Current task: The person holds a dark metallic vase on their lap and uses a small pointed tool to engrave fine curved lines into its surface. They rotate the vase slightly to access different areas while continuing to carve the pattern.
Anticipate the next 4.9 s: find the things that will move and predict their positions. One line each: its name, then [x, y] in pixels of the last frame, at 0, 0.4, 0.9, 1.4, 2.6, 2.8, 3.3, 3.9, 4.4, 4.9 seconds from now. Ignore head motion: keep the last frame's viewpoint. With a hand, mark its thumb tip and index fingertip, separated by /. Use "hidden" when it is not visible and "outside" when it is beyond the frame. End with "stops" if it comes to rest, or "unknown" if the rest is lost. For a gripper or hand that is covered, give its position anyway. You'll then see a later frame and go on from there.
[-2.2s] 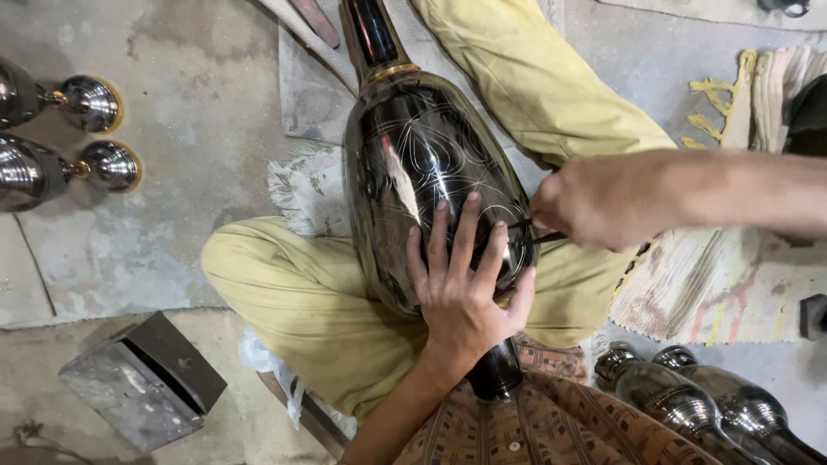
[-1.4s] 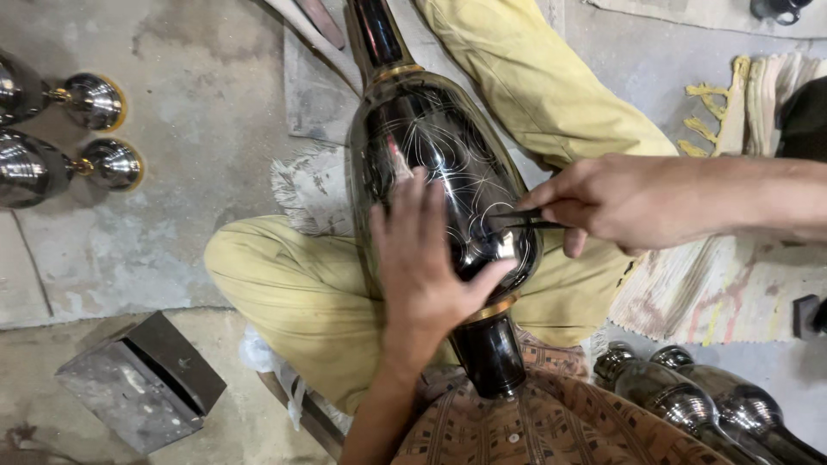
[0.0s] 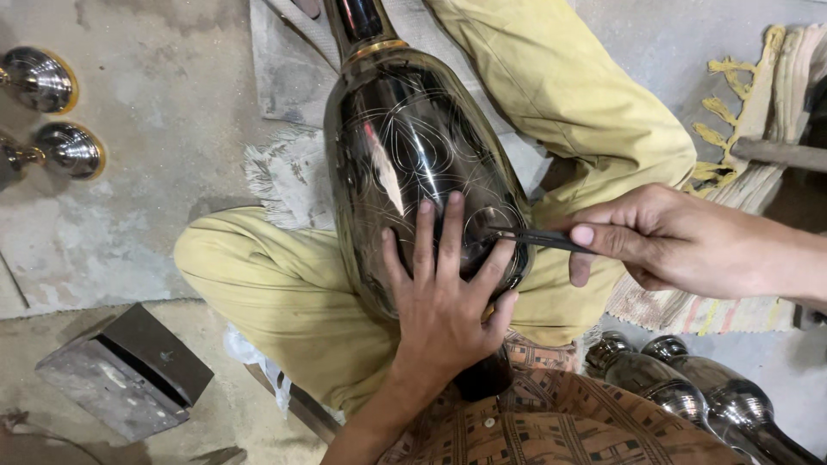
two-pronged metal engraving compass: [549, 240] [551, 238] [550, 238] [549, 239] [486, 248] [493, 247] [525, 231] [546, 245] stops
left hand: [513, 296]/[508, 243] [519, 290]/[515, 235] [519, 291]/[516, 236] [520, 290]/[517, 237] [477, 279]/[430, 221] [477, 281]/[429, 219] [504, 287]/[454, 234] [508, 285]/[507, 238] stops
right hand: [577, 240]/[588, 274] [574, 241]/[586, 276] [569, 243]/[583, 278] [573, 246]/[567, 258] [501, 277]/[506, 309] [531, 274]/[499, 267] [533, 236]/[509, 213] [565, 247]/[531, 235] [560, 245]/[566, 279] [561, 252]/[570, 279]

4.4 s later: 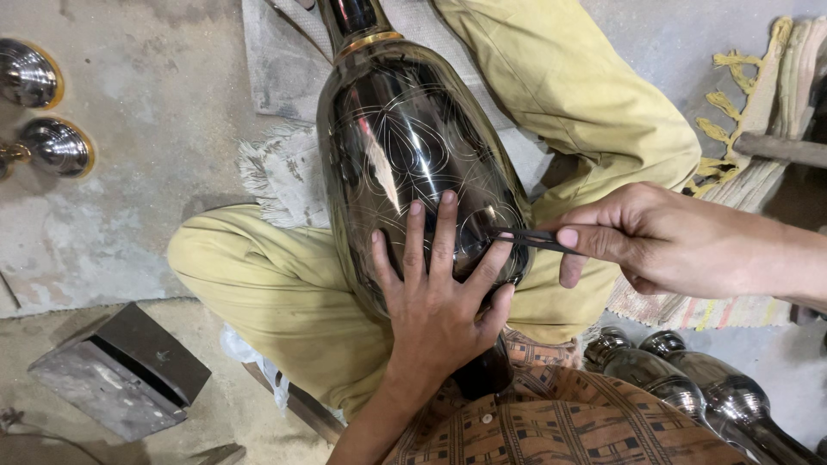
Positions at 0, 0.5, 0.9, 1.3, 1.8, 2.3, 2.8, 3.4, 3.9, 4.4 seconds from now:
two-pronged metal engraving compass: [545, 240] [541, 240] [541, 239] [541, 241] [532, 240] [497, 249] [522, 246] [513, 259] [514, 231] hidden
left hand: [507, 284]/[508, 237] [507, 284]/[505, 237] [507, 283]/[506, 237] [506, 284]/[506, 239] [505, 281]/[505, 236] [474, 292]/[447, 251] [478, 300]/[463, 212] [475, 299]/[481, 216] [477, 295]/[488, 219] [477, 293]/[491, 223]
right hand: [561, 243]/[566, 278] [562, 251]/[571, 277] [562, 249]/[549, 259] [560, 249]/[564, 274] [552, 254]/[546, 248] [513, 254]/[505, 247] [558, 268]/[532, 259] [540, 255]/[522, 242] [541, 216]/[477, 223] [559, 201]/[603, 188]

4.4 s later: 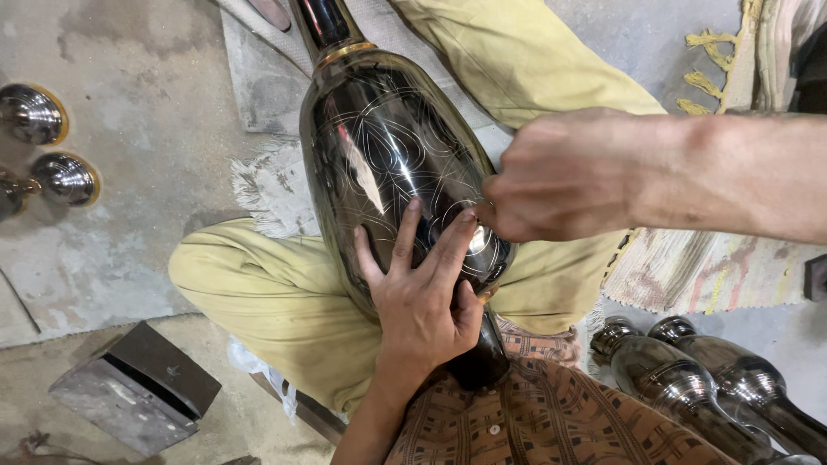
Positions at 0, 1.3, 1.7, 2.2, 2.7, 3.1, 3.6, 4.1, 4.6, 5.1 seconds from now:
two-pronged metal engraving compass: hidden [525, 144] [556, 166] [548, 233] [533, 227] [532, 227] [530, 227] [524, 226] stops
left hand: [463, 285]/[470, 215] [323, 242]/[319, 199] [315, 225]/[317, 198] [483, 283]/[477, 248] [486, 277]/[479, 233] stops
right hand: [536, 190]/[577, 174] [520, 154]/[509, 150] [537, 181]/[521, 174] [536, 256]/[536, 203] [530, 251]/[524, 216] [535, 251]/[529, 218] [540, 249]/[527, 220] [544, 247]/[525, 218] [538, 248]/[527, 217] [545, 248]/[527, 216]

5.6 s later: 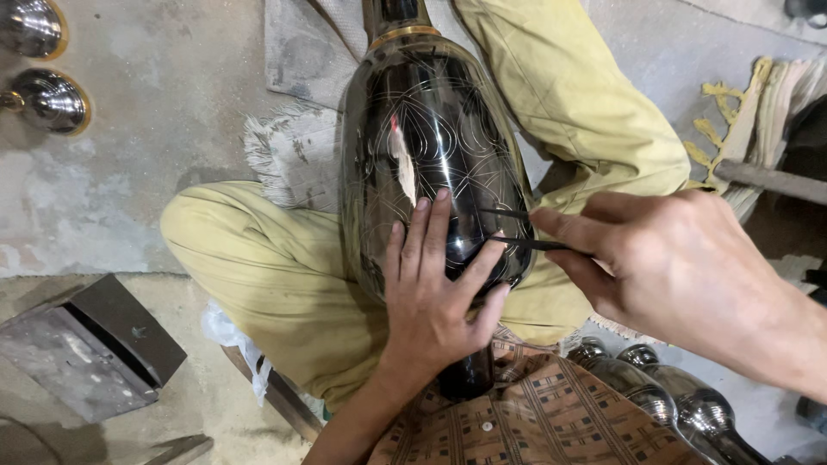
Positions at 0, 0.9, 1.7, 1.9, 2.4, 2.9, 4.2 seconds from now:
large dark engraved vase: [433, 168] [421, 169] [431, 183] [421, 183] [428, 181] [428, 179] [451, 176]
two-pronged metal engraving compass: [543, 232] [523, 208] [529, 245] [544, 246] [505, 228] [509, 246] [479, 229]
left hand: [501, 285]/[501, 238] [490, 284]/[493, 232] [523, 289]/[480, 234] [533, 255]/[509, 238] [493, 284]/[424, 168] stops
right hand: [571, 256]/[546, 216] [573, 190]/[537, 174] [537, 224]/[575, 255] [522, 229]/[561, 253] [527, 233]/[513, 224] [555, 280]/[534, 243] [540, 202]/[602, 196]

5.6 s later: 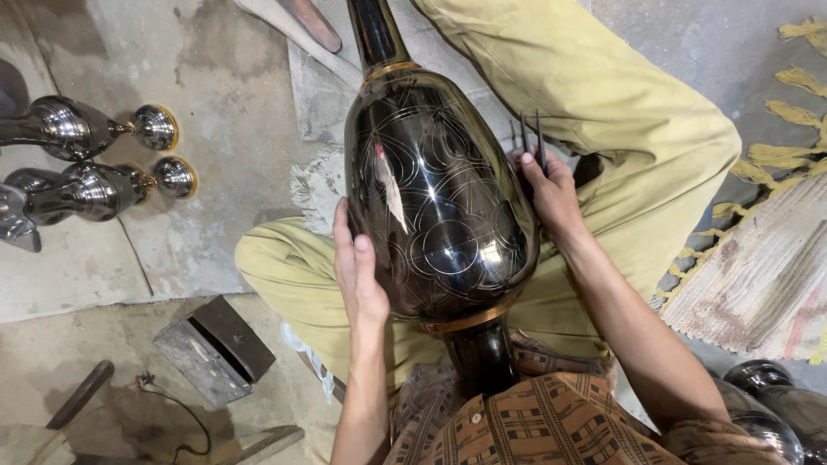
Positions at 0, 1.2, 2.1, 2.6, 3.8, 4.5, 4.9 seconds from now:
large dark engraved vase: [439, 196] [427, 194] [428, 190] [419, 193] [395, 183] stops
two-pronged metal engraving compass: [534, 146] [543, 162] [534, 154] [543, 171] [500, 227] stops
left hand: [359, 236]/[339, 197] [347, 240]/[327, 193] [351, 236]/[332, 188] [340, 237]/[332, 191] [470, 287]/[455, 233] stops
right hand: [523, 155]/[513, 157] [522, 176]/[522, 173] [520, 161]/[514, 166] [520, 191]/[522, 182] [503, 254]/[495, 218] [506, 254]/[487, 218] [501, 251]/[485, 215]

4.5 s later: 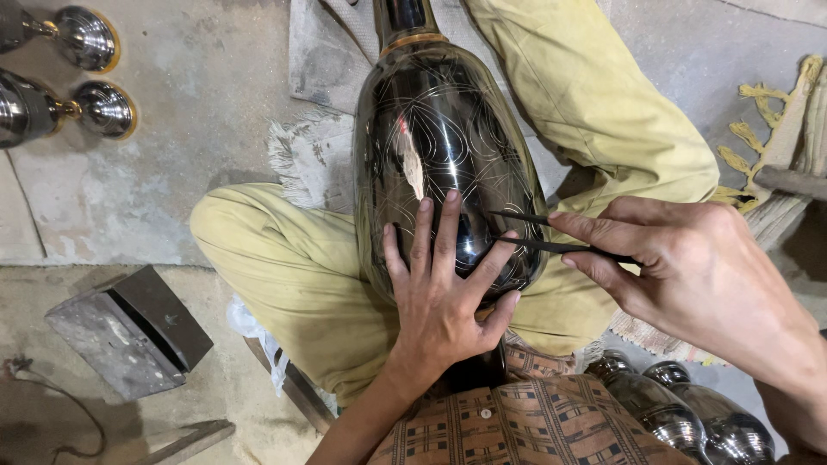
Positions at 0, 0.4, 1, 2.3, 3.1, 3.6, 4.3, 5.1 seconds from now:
large dark engraved vase: [448, 173] [448, 170] [443, 178] [440, 181] [434, 192] [436, 187] [440, 182] [449, 178]
two-pronged metal engraving compass: [570, 238] [567, 235] [540, 223] [533, 229] [546, 248] [501, 235] [519, 250] [520, 236]
left hand: [516, 291]/[514, 238] [514, 290]/[514, 236] [510, 290]/[503, 239] [512, 282]/[488, 234] [522, 242]/[509, 238] [511, 289]/[444, 172] stops
right hand: [580, 265]/[563, 227] [572, 260]/[557, 222] [576, 237]/[515, 203] [574, 233]/[586, 235] [511, 232]/[527, 233] [505, 259]/[484, 220] [565, 265]/[553, 258] [562, 219]/[539, 236]

